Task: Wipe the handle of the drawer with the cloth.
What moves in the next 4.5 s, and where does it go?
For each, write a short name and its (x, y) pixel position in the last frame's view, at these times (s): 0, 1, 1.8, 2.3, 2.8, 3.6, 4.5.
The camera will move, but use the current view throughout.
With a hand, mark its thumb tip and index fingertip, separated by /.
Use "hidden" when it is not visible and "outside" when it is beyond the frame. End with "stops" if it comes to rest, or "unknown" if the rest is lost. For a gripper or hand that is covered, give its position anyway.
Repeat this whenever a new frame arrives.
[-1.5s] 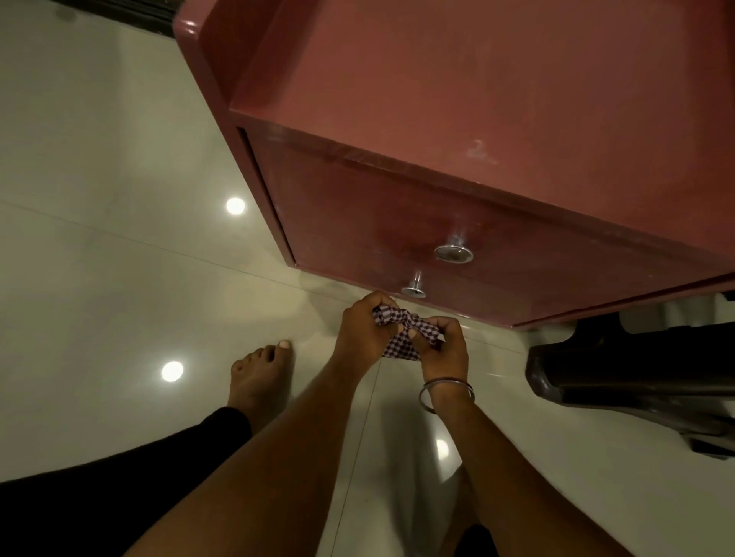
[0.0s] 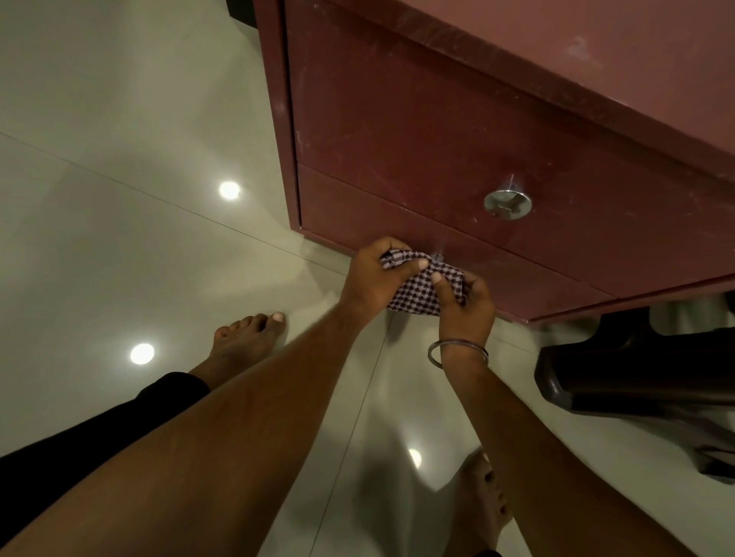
checkered cloth: (421, 285) (411, 289) (414, 290) (420, 282) (404, 285) (425, 288) (411, 290)
left hand: (426, 262)/(413, 259) (413, 274)/(408, 262) (414, 269)/(411, 260) (419, 256)/(411, 252) (409, 262)/(401, 259) (417, 270)/(418, 259) (407, 268)/(408, 252)
right hand: (436, 275)/(449, 270) (427, 279)/(446, 279) (432, 280)/(447, 277) (448, 263)/(462, 268) (420, 273)/(446, 273) (449, 282)/(457, 268) (435, 282)/(444, 278)

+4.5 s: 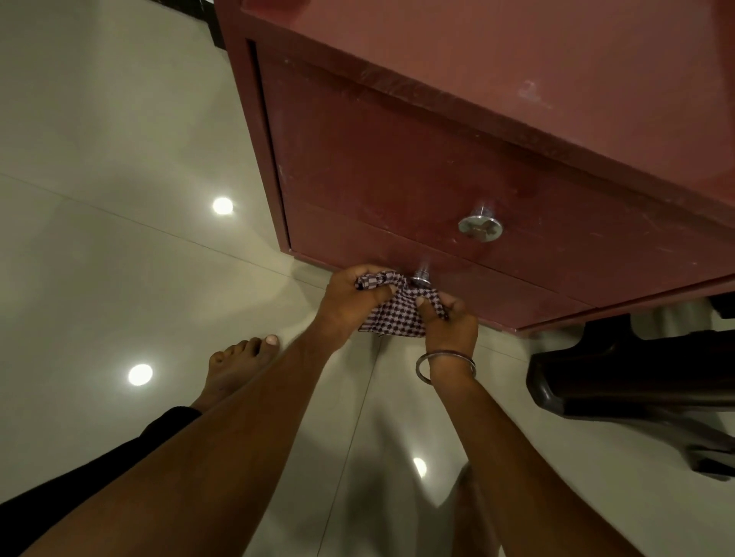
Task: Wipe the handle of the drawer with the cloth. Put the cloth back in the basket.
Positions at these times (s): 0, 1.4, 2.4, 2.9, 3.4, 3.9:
checkered cloth: (400, 307) hidden hidden hidden outside outside

